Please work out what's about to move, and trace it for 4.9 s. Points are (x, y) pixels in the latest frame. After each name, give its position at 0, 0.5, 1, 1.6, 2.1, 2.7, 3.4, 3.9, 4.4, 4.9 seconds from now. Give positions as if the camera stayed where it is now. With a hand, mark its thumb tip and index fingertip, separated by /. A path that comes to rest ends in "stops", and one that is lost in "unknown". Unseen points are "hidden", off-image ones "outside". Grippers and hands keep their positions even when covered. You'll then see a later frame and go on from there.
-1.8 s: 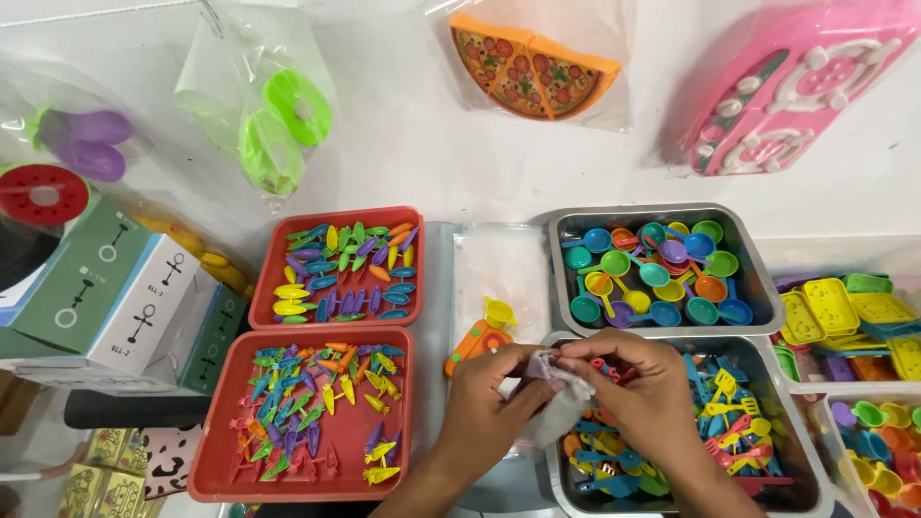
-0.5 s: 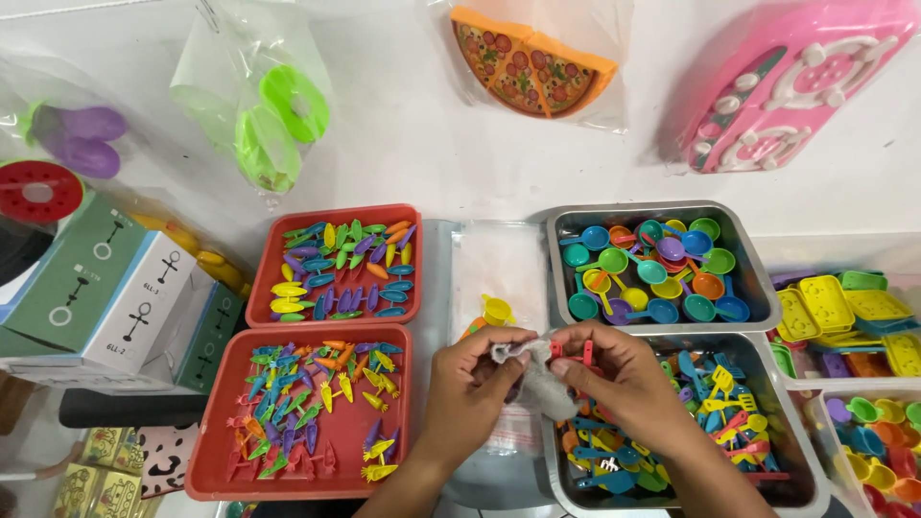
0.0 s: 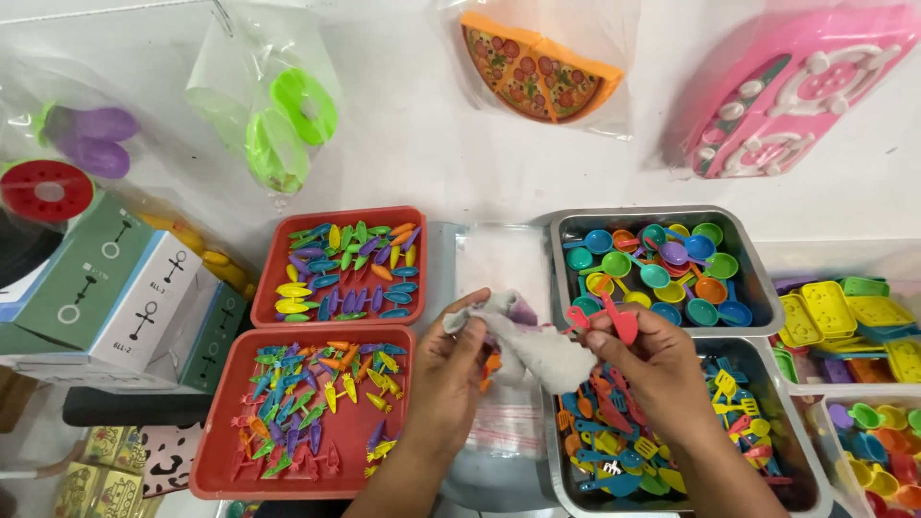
purple and grey cloth: (532, 345) (509, 375) (538, 359) (544, 374) (548, 382) (557, 374) (549, 379) (554, 391) (549, 370) (529, 361)
red toy cutlery set: (604, 321) (575, 347) (578, 342) (586, 350) (572, 342) (586, 336) (572, 339) (591, 352) (580, 329) (575, 333)
left hand: (490, 328)/(495, 294) (428, 320)/(501, 321) (496, 352)/(516, 358) (532, 369)/(523, 361) (534, 368)/(511, 394) (529, 362)/(540, 368) (524, 370)/(531, 366) (542, 387)/(533, 396) (535, 369)/(538, 354) (523, 360)/(522, 329)
right hand: (593, 347)/(591, 329) (566, 360)/(563, 349) (577, 350)/(573, 335) (584, 376)/(561, 342) (579, 365)/(571, 348) (587, 345)/(579, 328) (588, 351)/(585, 326) (577, 361)/(586, 329) (588, 355)/(593, 297) (593, 351)/(582, 343)

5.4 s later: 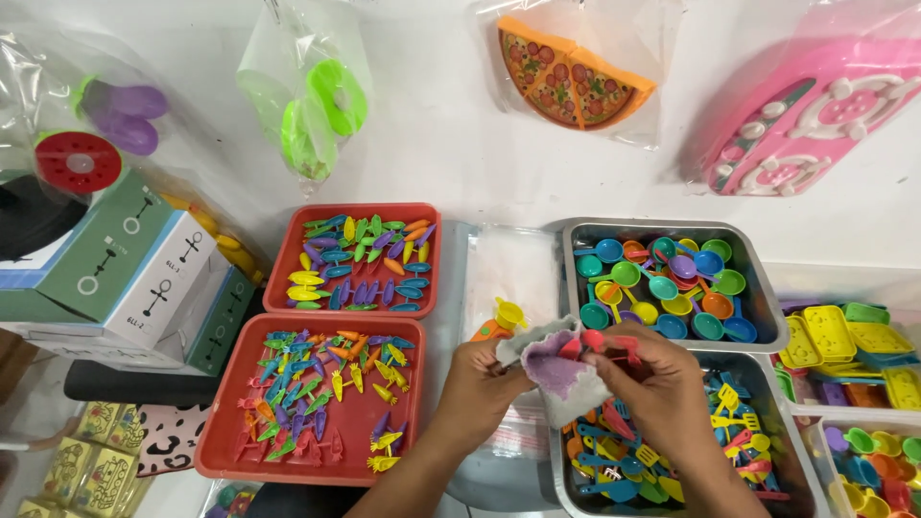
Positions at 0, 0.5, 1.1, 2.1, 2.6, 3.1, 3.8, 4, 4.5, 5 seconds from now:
purple and grey cloth: (555, 370) (536, 359) (542, 359) (550, 364) (560, 394) (556, 386) (557, 384) (491, 308) (456, 303) (511, 399)
red toy cutlery set: (596, 345) (584, 331) (584, 317) (588, 338) (558, 367) (556, 351) (577, 337) (613, 307) (514, 355) (514, 355)
left hand: (540, 371)/(549, 356) (540, 365)/(536, 337) (525, 347)/(529, 330) (547, 371)/(542, 339) (561, 384)/(545, 373) (560, 377)/(529, 370) (546, 371)/(539, 347) (467, 308)/(470, 301) (417, 302)/(432, 291) (506, 383)/(517, 340)
right hand: (588, 364)/(585, 344) (574, 372)/(574, 350) (584, 368)/(576, 358) (597, 355)/(591, 342) (587, 381)/(575, 364) (588, 375)/(574, 357) (598, 365)/(587, 356) (647, 323)/(641, 310) (561, 357)/(574, 311) (556, 374)/(548, 352)

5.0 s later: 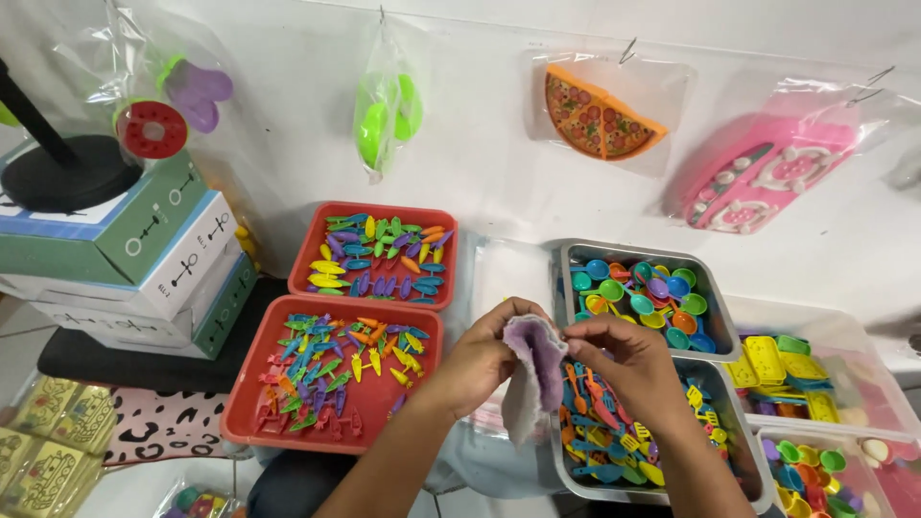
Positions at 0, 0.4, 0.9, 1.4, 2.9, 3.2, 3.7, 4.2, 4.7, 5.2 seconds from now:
purple and grey cloth: (532, 371) (522, 439) (526, 413) (540, 341) (576, 364) (573, 371) (576, 372) (574, 383) (489, 298) (492, 297)
left hand: (529, 357)/(543, 320) (525, 336)/(533, 316) (525, 334)/(535, 310) (543, 343)/(529, 300) (568, 359)/(555, 324) (554, 362)/(554, 346) (556, 366)/(546, 297) (553, 379)/(555, 378) (479, 287)/(485, 280) (479, 288)/(486, 285)
right hand: (570, 353)/(564, 334) (553, 387)/(569, 348) (551, 425)/(539, 398) (608, 349)/(558, 323) (578, 376)/(573, 352) (576, 380)/(575, 358) (588, 371)/(605, 357) (595, 341)/(604, 336) (669, 298)/(670, 284) (666, 284)/(664, 290)

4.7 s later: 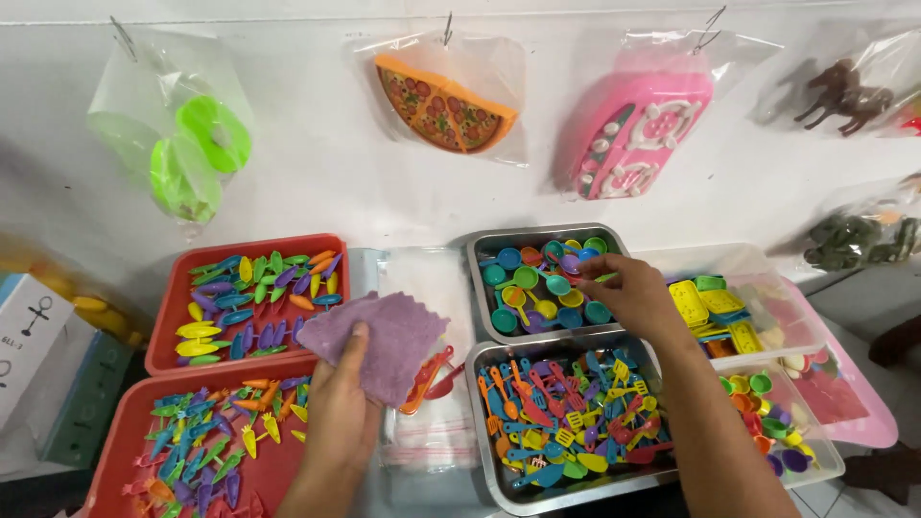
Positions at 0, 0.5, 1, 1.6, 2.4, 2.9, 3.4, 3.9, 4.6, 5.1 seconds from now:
purple and grey cloth: (377, 342) (381, 339) (416, 347) (424, 346) (441, 367) (469, 384) (430, 366) (440, 377) (447, 381) (447, 387)
small red toy pan: (581, 273) (571, 267) (445, 345) (456, 357) (453, 355) (445, 358) (437, 362) (434, 365) hidden hidden
left hand: (360, 334)/(373, 319) (360, 335)/(376, 324) (437, 372)/(439, 368) (430, 365)/(433, 367) (438, 374)/(447, 367) (447, 390)/(452, 366) (425, 381)/(436, 373) (436, 378)/(452, 374) (441, 383)/(448, 356) (436, 384)/(436, 361)
right hand: (578, 288)/(578, 272) (576, 271)/(577, 277) (449, 378)/(447, 363) (476, 374)/(473, 356) (470, 386)/(465, 382) (490, 407)/(486, 397) (462, 405)/(451, 389) (469, 397)/(456, 376) (475, 396)/(471, 391) (477, 391)/(470, 381)

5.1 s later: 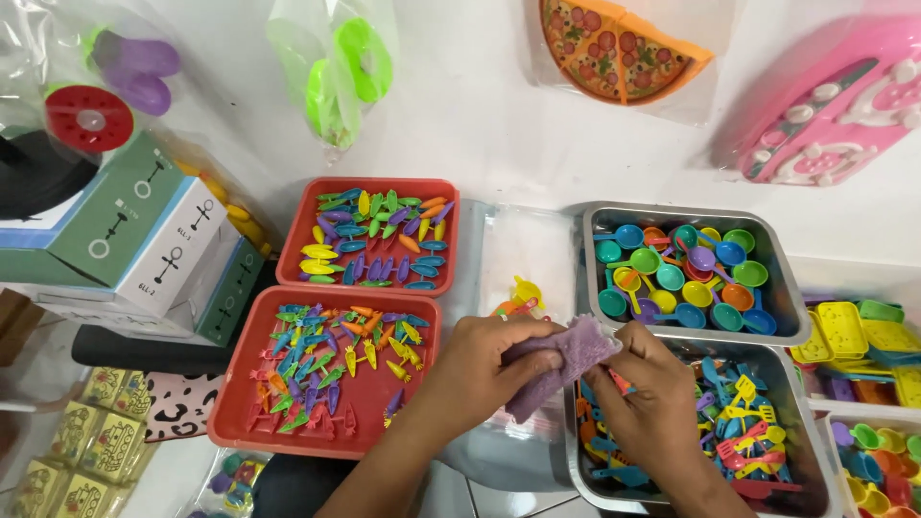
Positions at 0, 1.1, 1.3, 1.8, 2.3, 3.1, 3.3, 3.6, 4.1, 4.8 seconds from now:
purple and grey cloth: (561, 363) (558, 351) (557, 339) (576, 320) (577, 316) (576, 372) (577, 383) (583, 389) (447, 272) (208, 262)
small red toy pan: hidden hidden hidden (595, 321) (591, 329) (585, 331) (602, 337) (601, 335) (643, 314) (492, 353)
left hand: (550, 357)/(551, 333) (544, 317)/(571, 345) (548, 325)/(573, 340) (569, 366)/(583, 327) (568, 349)/(580, 330) (562, 372)/(553, 371) (579, 370)/(583, 362) (571, 368)/(576, 365) (439, 284)/(464, 272) (166, 246)/(192, 240)
right hand: (586, 373)/(580, 361) (568, 373)/(571, 358) (579, 371)/(580, 349) (597, 354)/(598, 337) (587, 356)/(588, 351) (604, 344)/(601, 305) (611, 343)/(600, 324) (614, 349)/(603, 322) (667, 306)/(663, 286) (459, 287)/(464, 276)

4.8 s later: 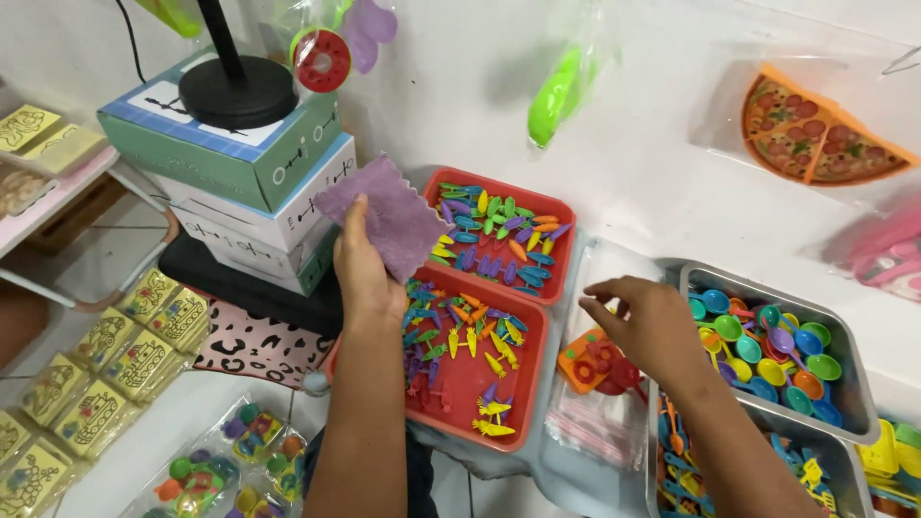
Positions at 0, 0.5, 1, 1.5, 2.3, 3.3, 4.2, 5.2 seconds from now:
purple and grey cloth: (384, 216) (388, 208) (505, 232) (692, 383) (704, 398) (693, 388) (700, 381) (735, 390)
green toy vegetable piece: hidden (503, 199) (588, 255) (720, 364) (715, 373) (715, 369) (708, 360) (726, 364)
left hand: (364, 191)/(371, 192) (365, 185)/(371, 187) (500, 219)/(501, 223) (674, 378)/(694, 362) (700, 379)/(706, 372) (694, 374)/(698, 346) (692, 363)/(697, 348) (748, 417)/(727, 354)
right hand: (592, 303)/(592, 294) (497, 196)/(519, 202) (594, 251)/(594, 242) (714, 372)/(716, 357) (710, 395)/(709, 350) (702, 388)/(706, 354) (707, 383)/(714, 354) (724, 376)/(739, 360)

